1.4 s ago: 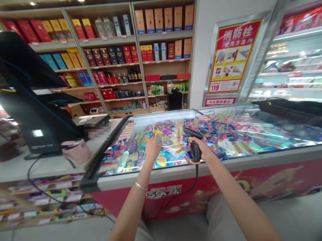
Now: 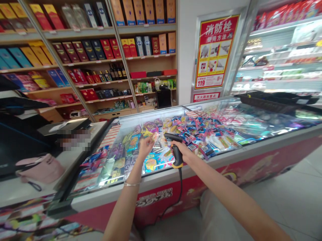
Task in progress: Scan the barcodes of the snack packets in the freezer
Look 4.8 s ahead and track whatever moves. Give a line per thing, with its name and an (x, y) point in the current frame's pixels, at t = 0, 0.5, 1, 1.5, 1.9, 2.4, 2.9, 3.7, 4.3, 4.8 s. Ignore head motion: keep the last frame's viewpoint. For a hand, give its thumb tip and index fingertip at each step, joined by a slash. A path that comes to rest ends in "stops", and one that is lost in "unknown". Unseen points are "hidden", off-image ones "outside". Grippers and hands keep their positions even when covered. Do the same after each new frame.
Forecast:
black and yellow barcode scanner: (176, 147) (175, 146) (173, 148) (170, 149) (169, 149) (173, 149) (165, 150) (134, 153) (119, 156) (118, 157)
clear packet with yellow snack: (154, 138) (154, 137) (153, 138) (153, 140) (153, 140) (149, 143) (145, 140) (90, 146) (86, 164) (87, 162)
left hand: (153, 142)/(149, 145) (153, 143)/(150, 146) (154, 139)/(153, 134) (155, 140)/(154, 137) (155, 141)/(155, 139) (147, 150)/(149, 140) (146, 142)/(146, 136) (85, 148)/(79, 143) (90, 160)/(87, 158) (92, 160)/(89, 158)
right hand: (171, 143)/(172, 144) (169, 143)/(171, 145) (167, 145)/(168, 145) (164, 146)/(166, 147) (163, 146)/(165, 147) (167, 148)/(167, 148) (165, 155)/(165, 151) (126, 152)/(128, 151) (113, 153)/(112, 157) (113, 154)/(112, 157)

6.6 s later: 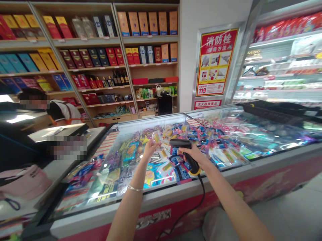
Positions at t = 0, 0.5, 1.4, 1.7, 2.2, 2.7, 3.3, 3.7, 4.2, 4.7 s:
black and yellow barcode scanner: (186, 153) (175, 154) (146, 158) (135, 159) (110, 170) (110, 171) (152, 146) (188, 148) (198, 152) (196, 151)
clear packet with yellow snack: (156, 138) (154, 137) (148, 137) (97, 146) (73, 176) (73, 175) hidden hidden hidden hidden
left hand: (161, 142)/(159, 139) (157, 141)/(154, 138) (151, 141)/(148, 137) (99, 151)/(95, 147) (75, 176)/(73, 172) (75, 177)/(72, 174) (107, 154)/(104, 147) (155, 146)/(154, 138) (167, 146)/(166, 138) (165, 142)/(165, 139)
right hand: (179, 149)/(179, 149) (168, 155)/(171, 157) unknown

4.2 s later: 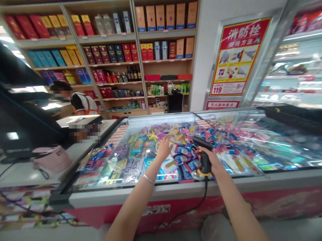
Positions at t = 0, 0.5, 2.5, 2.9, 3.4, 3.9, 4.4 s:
black and yellow barcode scanner: (204, 154) (201, 153) (157, 150) (155, 151) (153, 152) (153, 152) (150, 152)
clear packet with yellow snack: (174, 140) (170, 139) (137, 137) (137, 140) (138, 142) (138, 140) (121, 132)
left hand: (172, 144)/(172, 136) (170, 140)/(171, 137) (140, 139)/(141, 139) (137, 138)/(139, 139) (139, 139)/(140, 140) (139, 139)/(141, 139) (122, 130)/(125, 131)
right hand: (197, 147)/(198, 148) (194, 148)/(195, 148) (153, 144)/(153, 148) (151, 147)/(151, 150) (147, 151)/(149, 151) (148, 152)/(150, 152) (146, 149)/(146, 151)

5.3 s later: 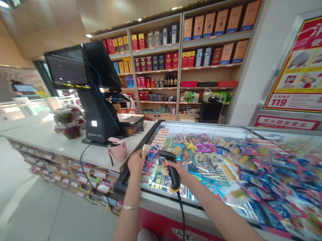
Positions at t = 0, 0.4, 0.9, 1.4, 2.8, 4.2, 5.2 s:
black and yellow barcode scanner: (172, 168) (171, 167) (173, 167) hidden (304, 195) (226, 164) (229, 160)
clear packet with yellow snack: hidden hidden hidden hidden (226, 173) (191, 143) (186, 136)
left hand: (144, 152)/(142, 149) (146, 154)/(143, 149) (144, 153)/(141, 147) (168, 142)/(162, 131) (223, 179)/(231, 167) (197, 144)/(194, 142) (189, 139)/(187, 137)

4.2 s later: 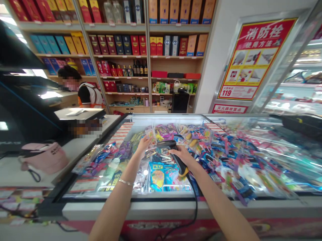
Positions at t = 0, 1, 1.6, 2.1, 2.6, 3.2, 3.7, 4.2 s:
black and yellow barcode scanner: (175, 153) (176, 148) (127, 153) (126, 159) (126, 158) (135, 155) (219, 155) (225, 164)
clear packet with yellow snack: (150, 136) (144, 130) (93, 146) (100, 151) (99, 149) (98, 149) (95, 150) (95, 150)
left hand: (154, 136)/(153, 135) (145, 132)/(145, 131) (93, 148)/(93, 141) (99, 153)/(99, 145) (96, 155)/(98, 150) (100, 152)/(102, 148) (167, 141)/(168, 135) (195, 161)/(190, 149)
right hand: (169, 151)/(169, 152) (170, 148)/(170, 150) (124, 150)/(122, 151) (120, 155)/(120, 158) (121, 156)/(120, 158) (130, 152)/(130, 154) (210, 150)/(210, 151) (217, 158)/(215, 158)

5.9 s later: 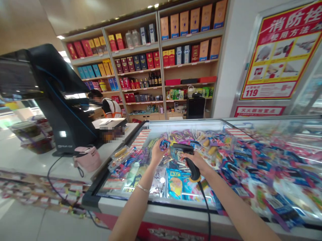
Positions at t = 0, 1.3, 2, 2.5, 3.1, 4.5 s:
black and yellow barcode scanner: (188, 157) (181, 158) (182, 158) (169, 161) (147, 171) (170, 167)
blue and pink snack packet: (164, 145) (162, 149) (163, 149) (133, 144) (121, 159) hidden
left hand: (167, 150)/(165, 139) (163, 143)/(168, 146) (164, 144)/(165, 150) (137, 145)/(135, 137) (124, 157)/(120, 152) (129, 152)/(126, 146)
right hand: (181, 155)/(182, 156) (177, 161)/(180, 164) (177, 161)/(181, 164) (161, 157)/(161, 157) (141, 167)/(141, 169) (162, 161)/(163, 162)

